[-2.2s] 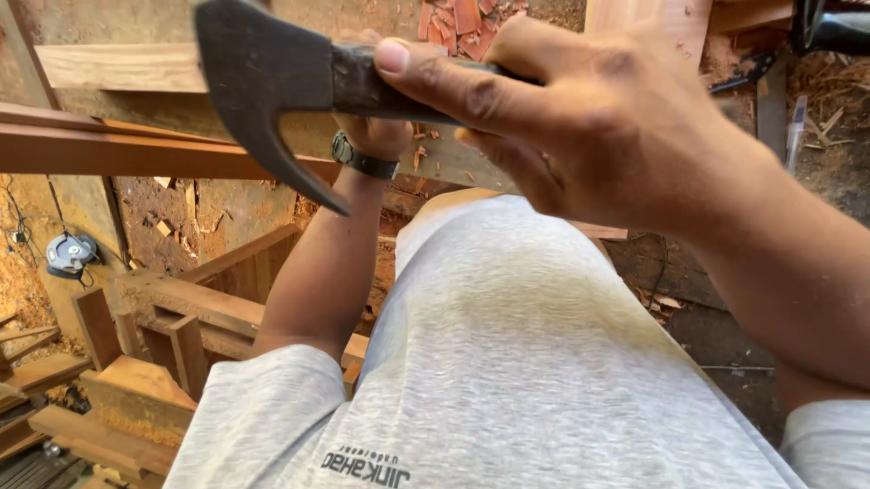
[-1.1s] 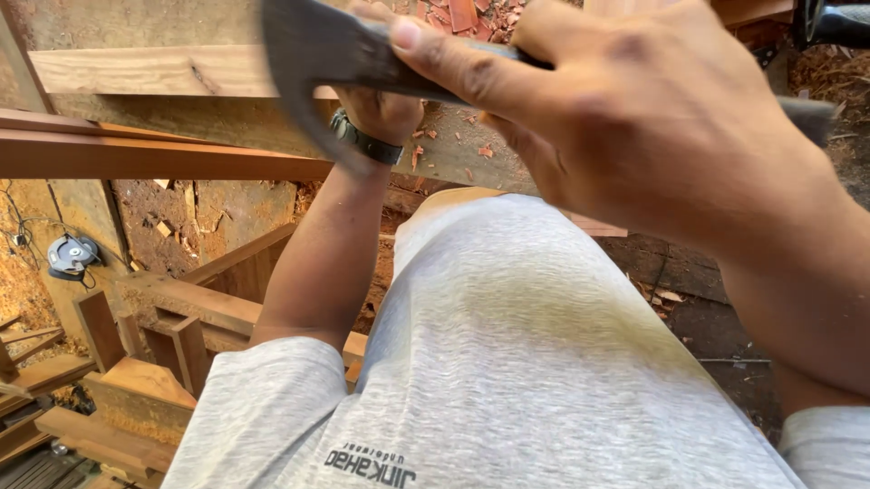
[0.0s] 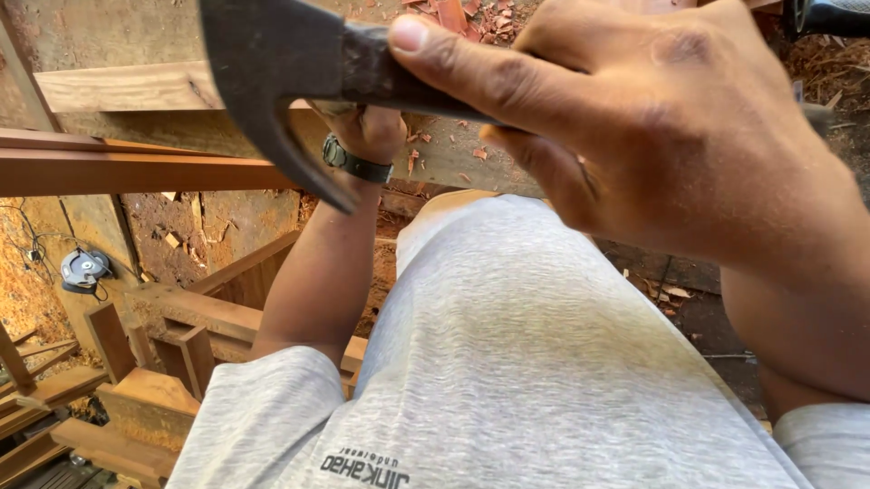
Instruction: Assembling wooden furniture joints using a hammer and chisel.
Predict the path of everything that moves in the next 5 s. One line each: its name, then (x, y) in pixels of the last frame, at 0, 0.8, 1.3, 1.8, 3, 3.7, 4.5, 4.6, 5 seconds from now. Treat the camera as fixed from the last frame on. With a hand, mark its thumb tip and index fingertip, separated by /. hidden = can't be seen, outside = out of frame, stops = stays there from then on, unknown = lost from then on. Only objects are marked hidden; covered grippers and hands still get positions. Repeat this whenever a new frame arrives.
black claw hammer: (455, 84) (506, 126) (513, 119) (480, 116) (514, 101) (426, 129) (709, 209) (702, 205) (703, 181)
wide wood chisel: hidden hidden hidden hidden (362, 93) (344, 91) (328, 89) (325, 99) (298, 79)
tapered wooden leg with mortise slots and a knot: (204, 87) (204, 87) (204, 87) (204, 87) (204, 87) (204, 87) (204, 87) (204, 87) (183, 62)
left hand: (389, 72)/(367, 67) (383, 93)/(375, 74) (380, 74)/(387, 67) (373, 87)/(376, 67) (402, 73)/(389, 71) (400, 82)/(392, 67) (385, 114)/(356, 31) (376, 129)/(353, 45) (346, 103)/(341, 54)
right hand: (490, 97)/(412, 35) (504, 152)/(432, 97) (496, 140)/(423, 86) (503, 141)/(426, 75) (513, 127)/(446, 43) (456, 145)/(383, 104) (692, 215)/(712, 193) (682, 209)/(705, 186) (673, 162)/(700, 161)

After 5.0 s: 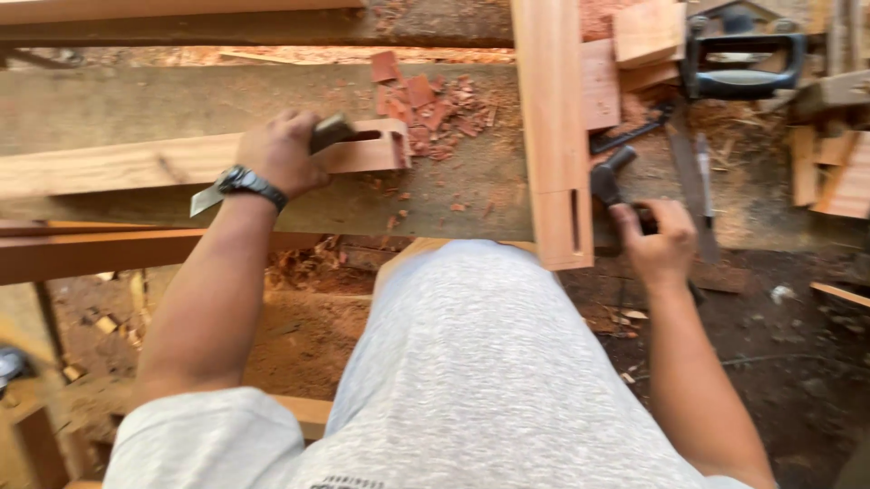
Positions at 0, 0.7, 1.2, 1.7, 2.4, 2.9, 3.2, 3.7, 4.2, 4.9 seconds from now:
black claw hammer: (644, 221) (640, 227) (641, 232) (639, 235) (636, 239) (637, 235) (639, 256) (685, 286) (670, 271) (664, 251)
wide wood chisel: (279, 160) (267, 127) (335, 156) (335, 148) (308, 163) (316, 177) (433, 172) (510, 133) (508, 135) (501, 130)
tapered wooden leg with mortise slots and a knot: (190, 160) (181, 133) (201, 126) (206, 135) (198, 147) (207, 170) stops
left hand: (327, 178)/(319, 136) (325, 161)/(308, 117) (382, 178)/(357, 126) (390, 153)/(358, 122) (359, 168)/(346, 114) (356, 167)/(346, 144) (491, 180)/(494, 148) (555, 126)/(564, 102) (548, 131)/(556, 107) (536, 129)/(546, 100)
right hand: (618, 208)/(639, 205) (655, 199)/(657, 208) (659, 204)/(661, 228) (656, 207)/(656, 221) (657, 211)/(656, 230) (625, 230)/(653, 227) (635, 287)/(659, 279) (643, 288)/(646, 293) (626, 277)/(631, 279) (621, 259)/(629, 261)

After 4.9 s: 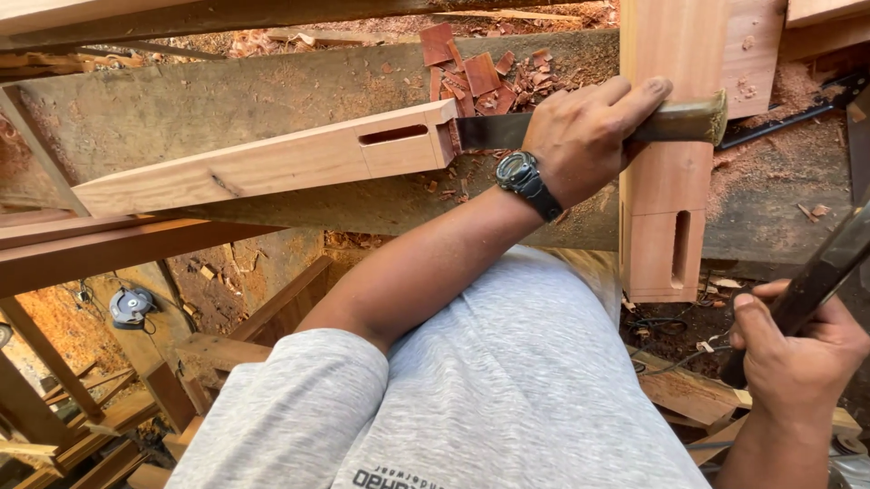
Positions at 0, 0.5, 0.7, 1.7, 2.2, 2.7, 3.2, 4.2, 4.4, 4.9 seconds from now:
black claw hammer: (813, 288) (789, 289) (746, 224) (772, 256) (725, 226) (764, 261) (694, 227) (694, 196) (445, 202) (424, 234)
wide wood chisel: (591, 126) (597, 123) (594, 124) (595, 122) (574, 127) (573, 126) (539, 138) (333, 195) (329, 189) (321, 173)
left hand: (643, 124)/(662, 86) (649, 114)/(665, 82) (651, 118)/(664, 82) (646, 114)/(669, 76) (639, 122)/(651, 77) (637, 124)/(647, 79) (598, 133)/(590, 116) (356, 154)/(358, 165) (363, 156)/(324, 157) (373, 160)/(367, 166)
right hand: (743, 288)/(755, 293) (750, 266)/(755, 275) (691, 262)/(701, 258) (706, 266)/(716, 262) (685, 268)/(688, 262) (690, 266)/(696, 267) (655, 271)/(656, 267) (670, 248)/(695, 243) (601, 280)/(618, 262) (540, 252)/(543, 230)

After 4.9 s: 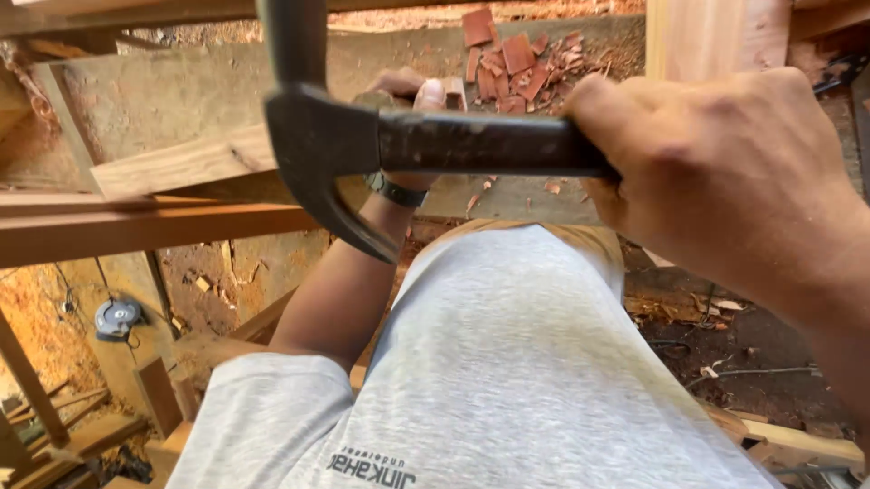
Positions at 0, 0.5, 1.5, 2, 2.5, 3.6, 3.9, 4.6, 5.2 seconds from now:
black claw hammer: (489, 144) (561, 100) (536, 113) (570, 140) (815, 164) (786, 213) (781, 217) (778, 219) (780, 225)
wide wood chisel: (385, 103) (387, 138) hidden hidden (593, 115) (591, 89) (590, 85) (587, 75) (591, 76)
left hand: (435, 92)/(427, 101) (470, 109)/(461, 100) (441, 109)/(429, 70) (515, 150)/(498, 156) (624, 121)/(627, 90) (629, 83)/(621, 72) (625, 81)/(622, 68) (617, 77)/(617, 52) (619, 80)/(619, 53)
right hand: (603, 154)/(607, 131) (659, 156)/(657, 111) (626, 141)/(643, 124) (633, 189)/(634, 151) (749, 191)/(754, 182) (733, 233)/(740, 232) stops

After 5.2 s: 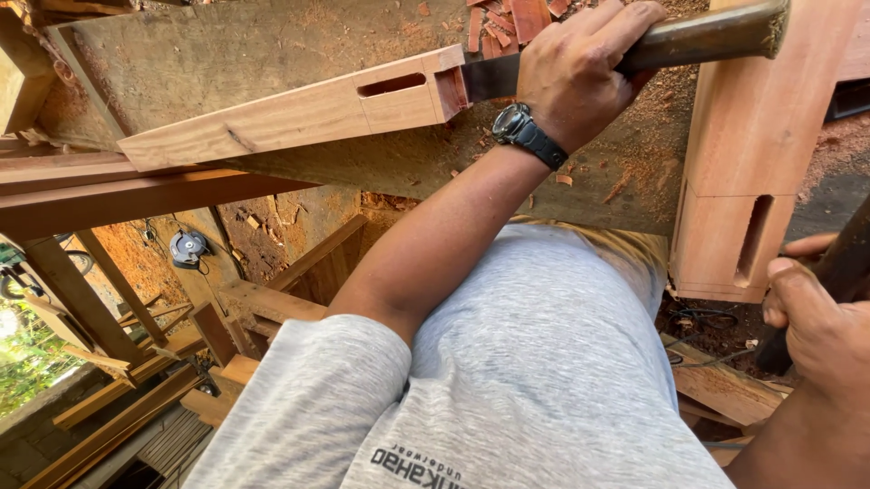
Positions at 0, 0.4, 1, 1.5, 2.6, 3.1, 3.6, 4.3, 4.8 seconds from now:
black claw hammer: (846, 258) (842, 297) (844, 269) (838, 294) (848, 311) (844, 306) (828, 265) (833, 259) (844, 194)
wide wood chisel: (618, 50) (622, 46) (617, 68) (620, 70) (619, 64) (619, 64) (617, 64) (596, 95) (397, 109)
left hand: (656, 56)/(659, 20) (651, 51)/(659, 11) (656, 60)/(655, 25) (652, 62)/(654, 31) (651, 63)/(656, 27) (652, 62)/(652, 25) (648, 65)/(645, 27) (650, 97)/(642, 50) (473, 142)/(448, 18)
right hand: (784, 260)/(791, 253) (800, 265)/(810, 262) (796, 244)/(806, 239) (805, 247)/(812, 244) outside/(850, 222) (869, 270)/(844, 215) (836, 265)/(805, 213) (837, 270)/(809, 221) (807, 230)/(784, 215)

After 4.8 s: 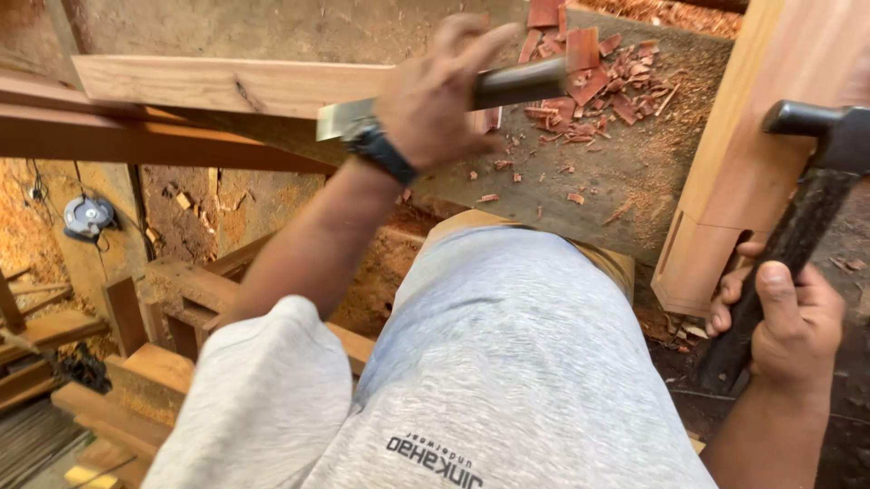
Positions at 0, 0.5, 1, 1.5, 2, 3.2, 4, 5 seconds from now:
black claw hammer: (795, 238) (782, 239) (793, 239) (857, 211) outside (574, 215) (570, 202) (857, 294)
wide wood chisel: (442, 99) (381, 81) (378, 42) (397, 141) (402, 177) hidden hidden hidden
tapered wooden leg with mortise slots and a knot: (285, 88) (258, 73) (290, 122) stops
left hand: (502, 146)/(515, 29) (427, 131)/(433, 98) (433, 49)/(440, 19) (476, 115)/(458, 166) (464, 135)/(465, 166) (456, 128)/(454, 144) (510, 183)/(508, 173) unknown
right hand: (769, 261)/(747, 251) (760, 257)/(737, 251) (755, 255)/(781, 252) (808, 220)/(840, 247) (824, 221)/(837, 200) (645, 231)/(608, 177) (652, 218)/(611, 165) (784, 297)/(803, 291)

